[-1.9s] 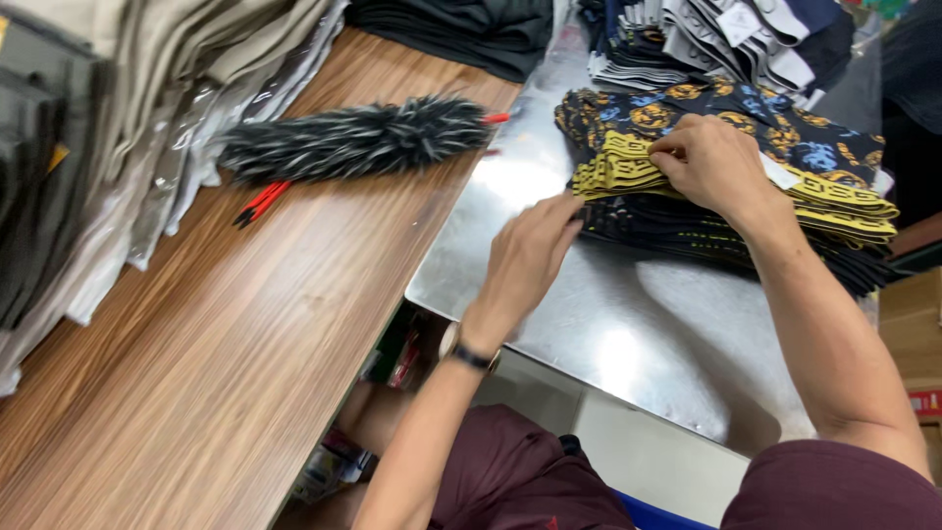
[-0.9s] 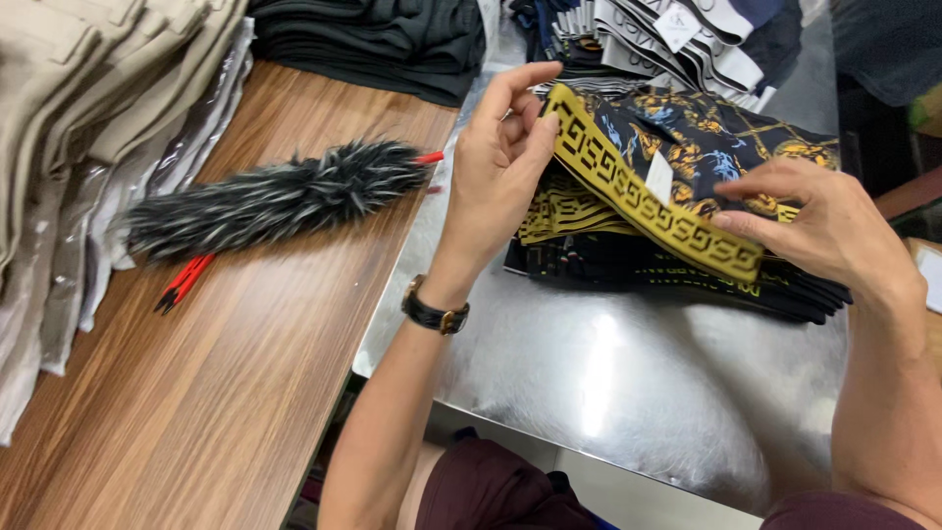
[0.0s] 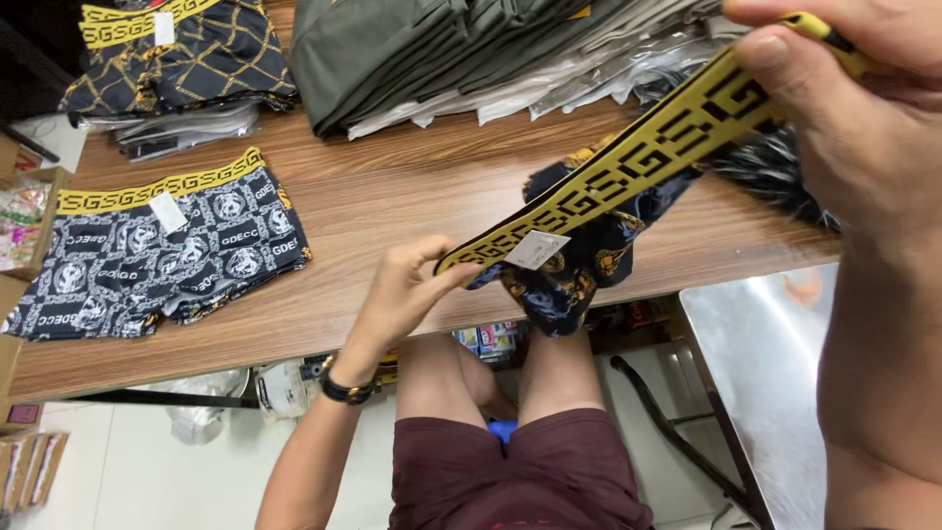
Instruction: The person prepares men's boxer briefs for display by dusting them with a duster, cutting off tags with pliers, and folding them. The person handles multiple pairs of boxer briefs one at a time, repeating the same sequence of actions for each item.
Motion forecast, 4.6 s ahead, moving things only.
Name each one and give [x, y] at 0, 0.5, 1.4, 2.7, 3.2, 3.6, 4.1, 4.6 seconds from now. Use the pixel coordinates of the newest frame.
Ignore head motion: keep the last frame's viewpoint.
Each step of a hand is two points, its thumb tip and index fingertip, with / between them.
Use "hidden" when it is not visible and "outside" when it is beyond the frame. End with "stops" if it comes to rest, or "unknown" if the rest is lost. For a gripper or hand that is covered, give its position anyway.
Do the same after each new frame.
black boxer briefs with gold and blue dragon print: [589, 236] [498, 241] [447, 239] stops
black and gray fluffy duster: [765, 165] [765, 165] [700, 128] [446, 183] [667, 140] [895, 150] [829, 394] [654, 237]
left hand: [475, 267]/[475, 256] [312, 196]/[311, 177] [453, 248]/[430, 202] [438, 298]/[384, 252] [441, 260]/[415, 217] [465, 253]/[451, 207] [457, 239]/[447, 191] [490, 222]/[500, 184]
right hand: [794, 45]/[772, 38] [678, 99]/[672, 108] [702, 191]/[730, 117] [459, 215]/[440, 172] [669, 160]/[685, 119] [829, 152]/[864, 136] [872, 382]/[863, 344] [692, 299]/[682, 257]

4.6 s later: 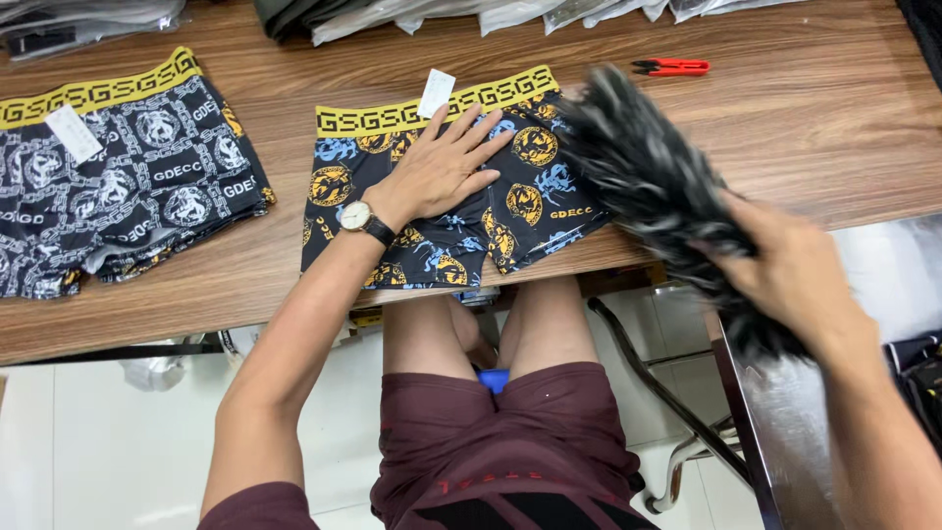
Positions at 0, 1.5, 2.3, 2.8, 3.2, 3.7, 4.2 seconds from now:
black boxer briefs with gold and blue dragon print: [449, 184] [449, 184] [449, 184] [449, 184] [449, 184] [449, 184] [464, 198]
black and gray fluffy duster: [680, 206] [514, 163] [539, 166] [541, 168] [426, 171] [510, 150] [812, 94]
left hand: [493, 174]/[505, 129] [424, 197]/[413, 155] [463, 241]/[403, 158] [436, 196]/[390, 131] [402, 181]/[362, 141] [394, 183]/[357, 130] [341, 124]/[321, 126]
right hand: [710, 277]/[704, 230] [566, 217]/[561, 161] [586, 205]/[595, 159] [569, 167]/[584, 137] [496, 198]/[486, 154] [560, 179]/[569, 145] [714, 111]/[756, 65]

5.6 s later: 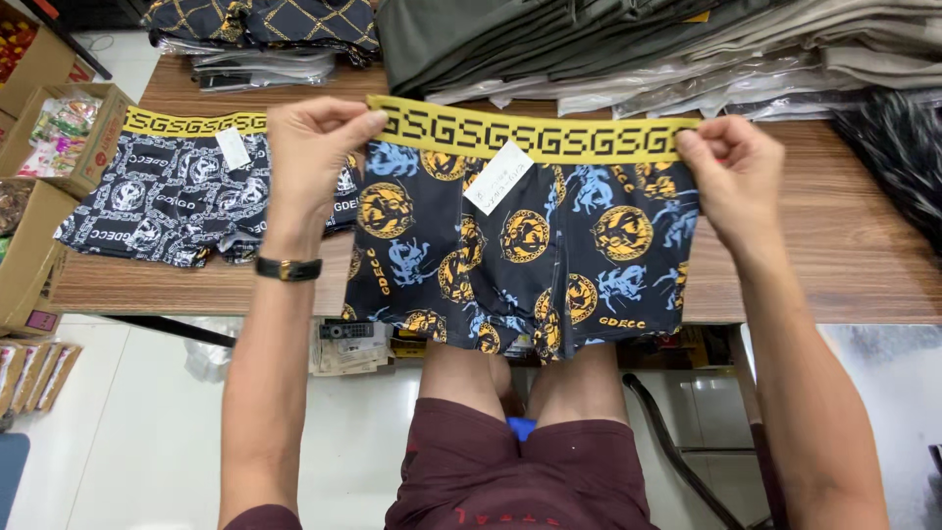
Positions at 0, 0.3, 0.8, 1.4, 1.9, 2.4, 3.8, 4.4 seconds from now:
black boxer briefs with gold and blue dragon print: [523, 228] [506, 248] [495, 248] [495, 248] [495, 248] [516, 247] [523, 118] [523, 178]
black and gray fluffy duster: [898, 159] [898, 159] [691, 161] [478, 164] [595, 187] [876, 183] [881, 186] [910, 215]
left hand: [379, 119]/[375, 111] [424, 175]/[412, 158] [526, 277]/[499, 225] [528, 274]/[504, 225] [476, 223]/[451, 181] [434, 174]/[418, 166] [366, 64]/[361, 55] [465, 277]/[471, 246]
right hand: [687, 141]/[689, 141] [771, 166]/[810, 142] [706, 283]/[718, 244] [570, 213]/[568, 190] [667, 262]/[677, 242] [885, 240]/[913, 227] [698, 65]/[709, 48] [914, 264]/outside

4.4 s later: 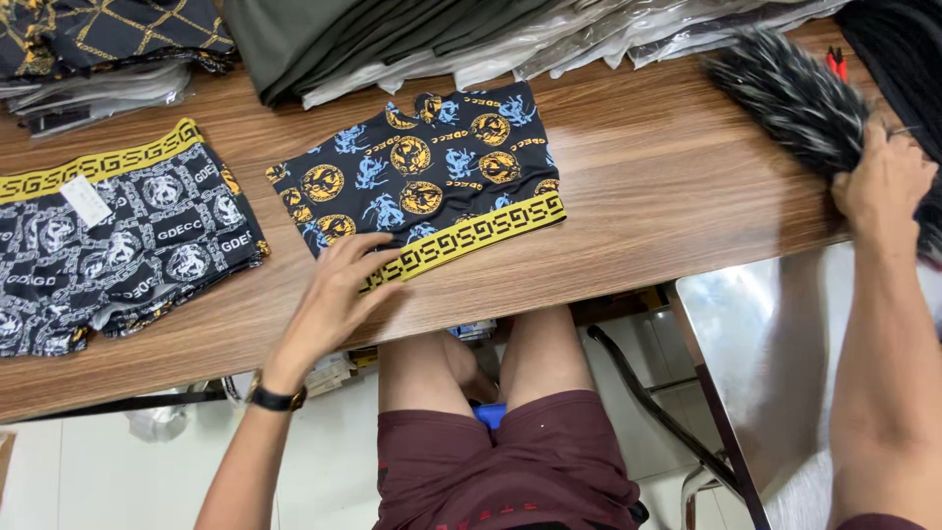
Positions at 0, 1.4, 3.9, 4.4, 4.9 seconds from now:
black boxer briefs with gold and blue dragon print: [422, 180] [392, 219] [392, 219] [392, 219] [386, 230]
black and gray fluffy duster: [824, 125] [398, 235] [540, 157] stops
red thread snips: [836, 63] hidden hidden [652, 144] [523, 237]
left hand: [395, 289]/[394, 253] [457, 368]/[451, 275] [325, 234]/[302, 214] [351, 329]/[353, 287] [360, 322]/[354, 291]
right hand: [832, 174]/[876, 126] [462, 238]/[425, 200] unknown

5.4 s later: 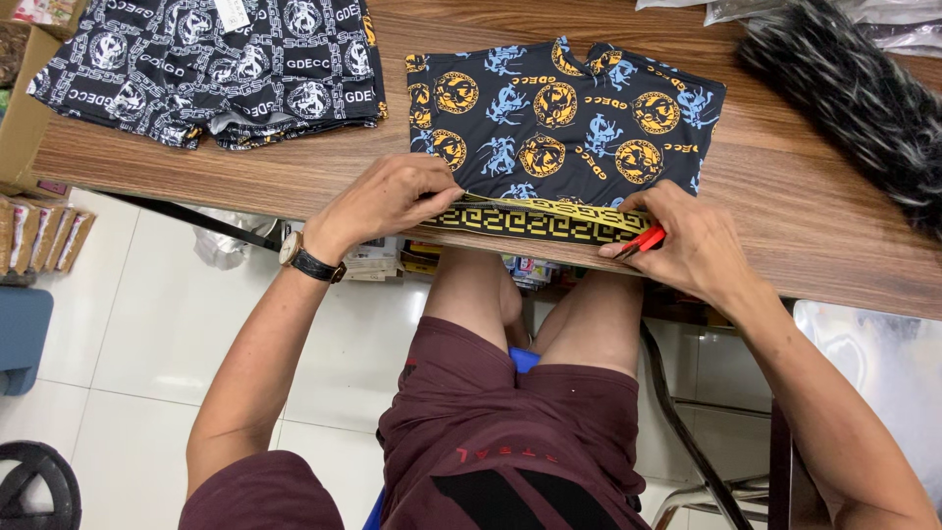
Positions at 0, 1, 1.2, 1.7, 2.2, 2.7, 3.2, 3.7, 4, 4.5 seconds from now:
black boxer briefs with gold and blue dragon print: [559, 144] [555, 139] [553, 144] [541, 168] [541, 161] [549, 157] [567, 145] [616, 84] [622, 49] [555, 148]
red thread snips: [642, 241] [707, 209] [682, 222] [678, 249] [682, 220] [690, 210] [758, 159] outside [900, 25] [717, 194]
left hand: [458, 199]/[451, 193] [442, 161]/[433, 162] [440, 191]/[430, 190] [408, 234]/[404, 217] [434, 215]/[410, 215] [418, 191]/[400, 182] [397, 115]/[380, 97] outside [389, 34]/[372, 13] [415, 157]/[402, 166]
right hand: [604, 252]/[629, 210] [665, 180]/[671, 168] [655, 208]/[669, 182] [664, 245]/[680, 211] [659, 237]/[650, 224] [670, 209]/[666, 205] [735, 165]/[731, 153] outside [839, 46]/[831, 48] [696, 202]/[693, 195]

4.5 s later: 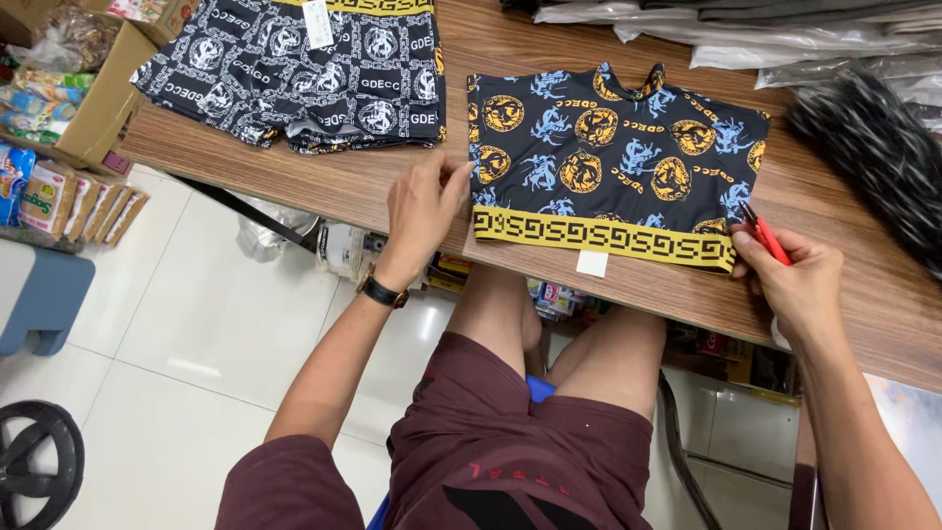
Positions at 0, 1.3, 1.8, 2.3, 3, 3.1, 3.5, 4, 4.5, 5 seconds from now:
black boxer briefs with gold and blue dragon print: [611, 169] [610, 160] [610, 168] [607, 165] [617, 149] [624, 147] [608, 165] stops
black and gray fluffy duster: [880, 159] [880, 159] [880, 159] [880, 159] [880, 159] [880, 159] [880, 159] [882, 132] [593, 132] [594, 155]
red thread snips: [764, 234] [885, 223] stops
left hand: [470, 163]/[456, 170] [474, 173]/[453, 161] [480, 90]/[453, 89] [465, 82]/[446, 75] [591, 190]/[585, 121] [593, 194]/[583, 117] [599, 221]/[602, 149] [574, 292]/[591, 217] [575, 314]/[593, 225] [578, 319]/[589, 229]
right hand: [741, 239]/[738, 232] [731, 214]/[753, 212] [765, 139]/[782, 133] [764, 130]/[791, 131] [637, 160]/[665, 109] [663, 148]/[715, 101] [866, 187]/[933, 139] [869, 269]/[902, 222] [654, 181]/[666, 133] [686, 225]/[698, 172]

